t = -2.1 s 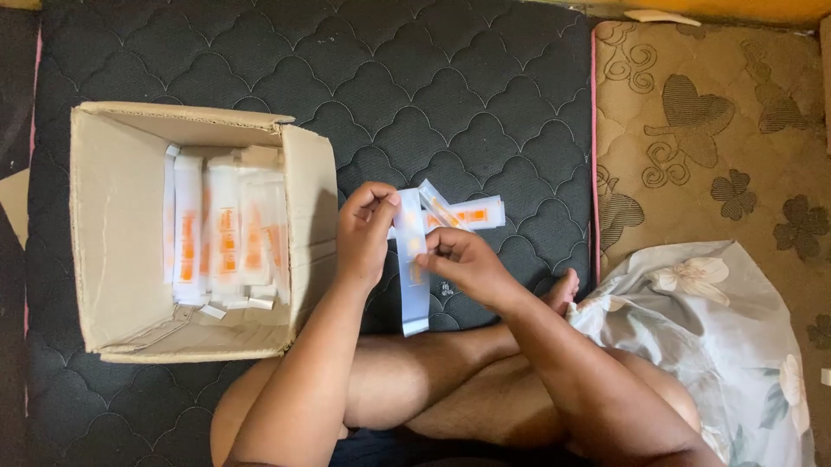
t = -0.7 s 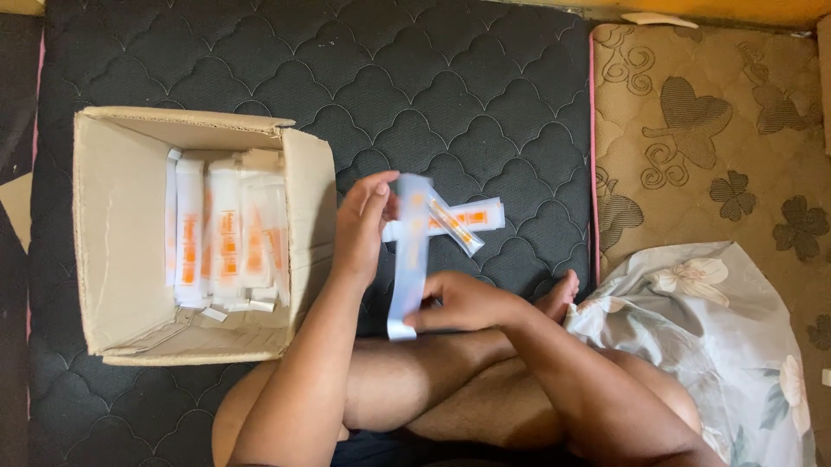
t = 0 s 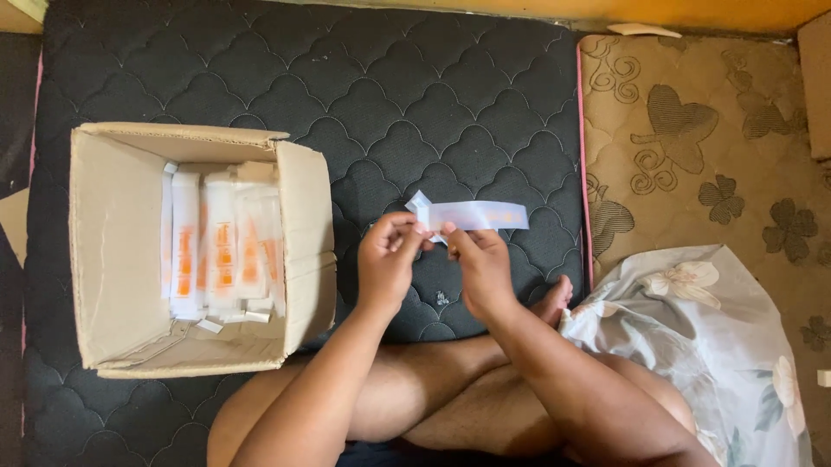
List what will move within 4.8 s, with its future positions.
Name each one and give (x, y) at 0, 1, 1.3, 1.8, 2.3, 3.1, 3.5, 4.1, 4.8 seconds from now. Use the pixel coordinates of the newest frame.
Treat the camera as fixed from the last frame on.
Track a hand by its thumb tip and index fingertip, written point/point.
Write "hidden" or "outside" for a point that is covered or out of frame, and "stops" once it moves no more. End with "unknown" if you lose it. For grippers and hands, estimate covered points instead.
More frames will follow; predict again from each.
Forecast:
translucent plastic sleeve with orange print: (473, 214) (433, 193) (433, 193) (434, 194) (453, 223) (448, 214) (433, 205) (429, 201) (422, 200)
left hand: (424, 225)/(420, 219) (356, 209)/(352, 203) (357, 210)/(351, 203) (364, 215)/(363, 210) (396, 232)/(397, 213) (383, 231)/(376, 227) (366, 226)/(358, 223) (361, 223)/(354, 221) (353, 220)/(349, 220)
right hand: (447, 229)/(449, 241) (515, 198)/(505, 189) (516, 198)/(507, 188) (502, 201)/(485, 200) (428, 235)/(435, 233) (440, 225)/(444, 222) (468, 219)/(473, 215) (499, 209)/(499, 200) (510, 201)/(505, 196)

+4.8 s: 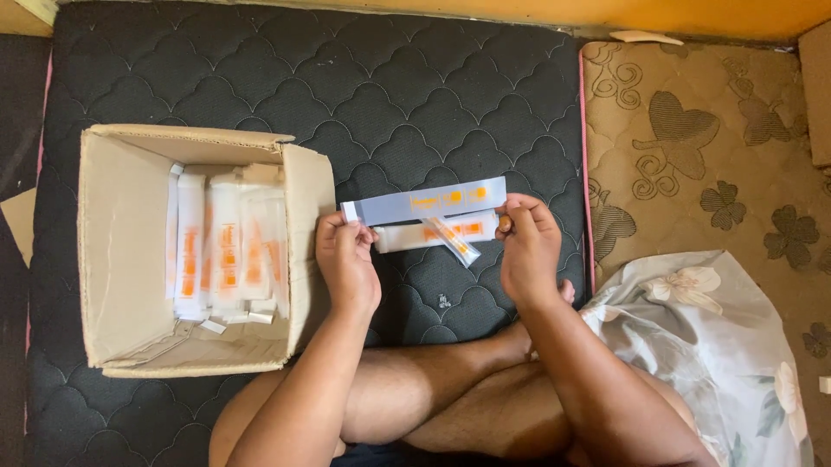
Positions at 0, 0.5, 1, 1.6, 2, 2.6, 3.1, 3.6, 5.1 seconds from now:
translucent plastic sleeve with orange print: (425, 202) (407, 225) (436, 261) (419, 254) (402, 265) (384, 264) (388, 267) (480, 223) (444, 199)
left hand: (357, 222)/(352, 222) (382, 220)/(386, 216) (427, 237)/(428, 236) (408, 219)/(411, 227) (383, 205)/(386, 213) (364, 197)/(365, 202) (370, 198)/(373, 201) (438, 232)/(443, 243) (372, 220)/(371, 233)
right hand: (512, 205)/(507, 199) (485, 213)/(493, 196) (441, 243)/(442, 244) (423, 255)/(425, 259) (412, 281)/(415, 281) (411, 338)/(413, 334) (404, 332)/(406, 337) (450, 232)/(456, 251) (500, 208)/(490, 209)

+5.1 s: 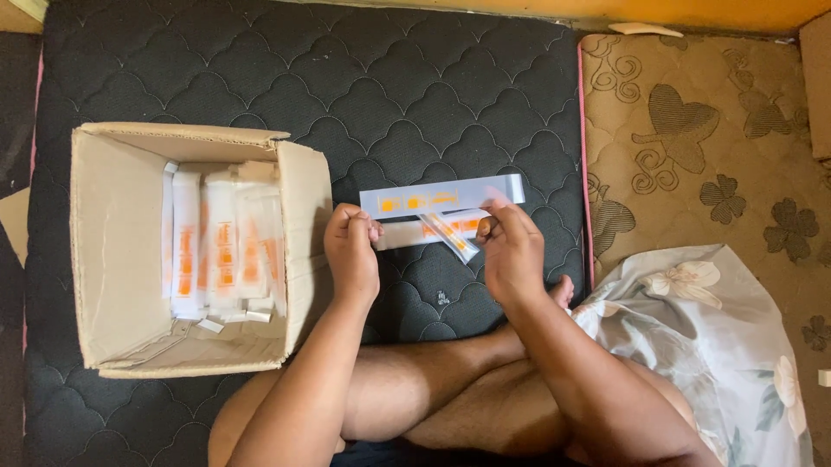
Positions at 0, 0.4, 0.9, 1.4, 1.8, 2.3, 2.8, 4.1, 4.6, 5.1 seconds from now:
translucent plastic sleeve with orange print: (441, 196) (439, 194) (429, 200) (440, 267) (429, 265) (410, 266) (396, 276) (478, 223) (464, 215) (452, 210)
left hand: (369, 217)/(368, 230) (362, 213)/(366, 223) (355, 205)/(359, 208) (430, 239)/(433, 245) (422, 228)/(425, 239) (393, 210)/(396, 217) (379, 205)/(381, 214) (438, 235)/(431, 227) (398, 222)/(395, 216) (381, 217)/(379, 212)
right hand: (498, 204)/(488, 206) (499, 203)/(491, 210) (481, 213)/(488, 198) (451, 232)/(444, 239) (444, 229)/(444, 244) (424, 261)/(423, 267) (403, 304)/(406, 309) (445, 228)/(447, 248) (449, 222)/(442, 231) (464, 218)/(456, 219)

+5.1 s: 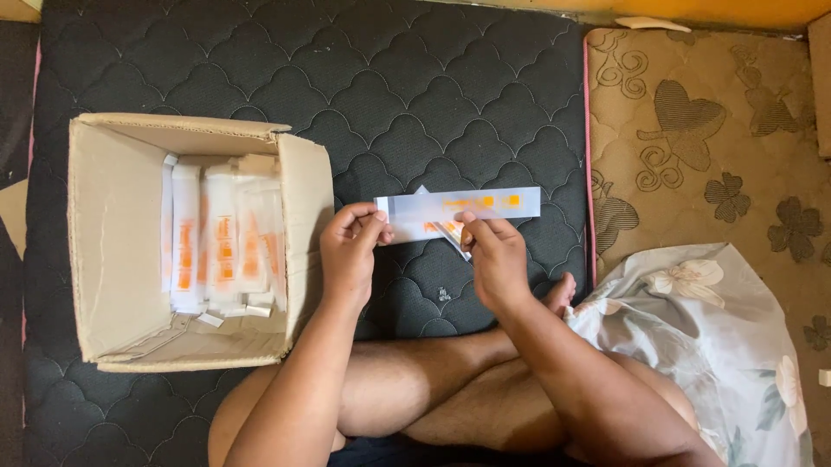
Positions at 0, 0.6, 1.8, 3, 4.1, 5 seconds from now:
translucent plastic sleeve with orange print: (457, 206) (451, 201) (435, 229) stops
translucent plastic sleeve with orange print: hidden hidden hidden hidden (168, 202) (456, 247)
narrow clear packet with orange print: (441, 224) (441, 224) (465, 227) (452, 215) stops
left hand: (384, 213)/(382, 208) (379, 213)/(375, 206) (378, 239)/(374, 232) (254, 240)/(266, 231) (148, 220)/(134, 225) (432, 260)/(423, 259)
right hand: (467, 214)/(460, 216) (498, 207)/(490, 210) (485, 245)/(495, 229) (298, 241)/(288, 223) (337, 232)/(316, 246) (433, 251)/(436, 262)

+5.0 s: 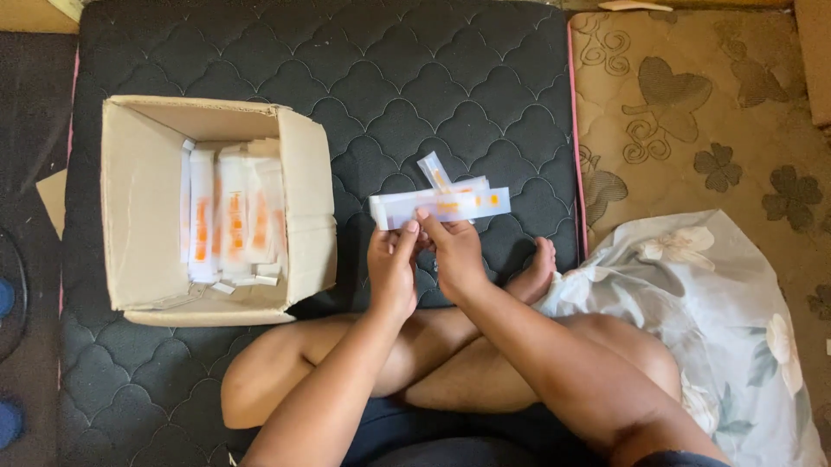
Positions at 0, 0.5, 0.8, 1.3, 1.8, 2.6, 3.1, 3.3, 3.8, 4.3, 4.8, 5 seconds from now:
translucent plastic sleeve with orange print: (440, 206) (435, 194) (414, 182) (396, 176) (392, 176) (393, 185) (417, 214) (410, 215) (396, 229) (386, 229) stops
left hand: (418, 218)/(411, 219) (399, 201)/(395, 198) (377, 193)/(375, 193) (359, 188)/(353, 189) (352, 187)/(348, 190) (351, 178)/(351, 176) (417, 199)/(416, 203) (407, 194)/(408, 200) (384, 183)/(391, 190) (375, 176)/(380, 185) stops
right hand: (419, 210)/(422, 220) (418, 196)/(421, 201) (441, 190)/(447, 197) (464, 182)/(462, 174) (468, 184)/(462, 175) (468, 178)/(463, 165) (422, 201)/(423, 207) (413, 206)/(418, 213) (402, 237)/(404, 239) (395, 274)/(396, 268) (396, 296)/(402, 289) (396, 292)/(398, 289)

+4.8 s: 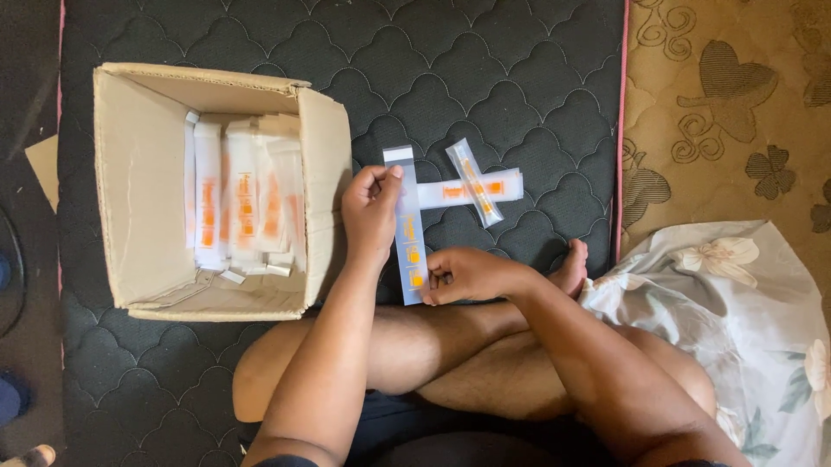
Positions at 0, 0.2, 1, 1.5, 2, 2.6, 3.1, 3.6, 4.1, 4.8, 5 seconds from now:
translucent plastic sleeve with orange print: (408, 227) (408, 226) (491, 185) (483, 179) (486, 170) (479, 162) (469, 162) (457, 194) (448, 231) (416, 253) (414, 254)
left hand: (398, 168)/(402, 178) (398, 166)/(403, 176) (450, 202)/(456, 215) (417, 194)/(424, 206) (408, 190)/(414, 199) (398, 187)/(405, 196) (389, 178)/(398, 174) (398, 179)/(401, 175) (438, 200)/(442, 201) (408, 174)/(408, 181) (407, 174)/(403, 178)
right hand: (419, 304)/(426, 295) (420, 300)/(421, 295) (456, 197)/(461, 205) (470, 189)/(469, 197) (491, 181)/(486, 186) (521, 172)/(515, 176) (528, 170)/(525, 177) (503, 179)/(521, 157) (448, 208)/(450, 217) (417, 270)/(418, 273) (419, 291)/(421, 290)

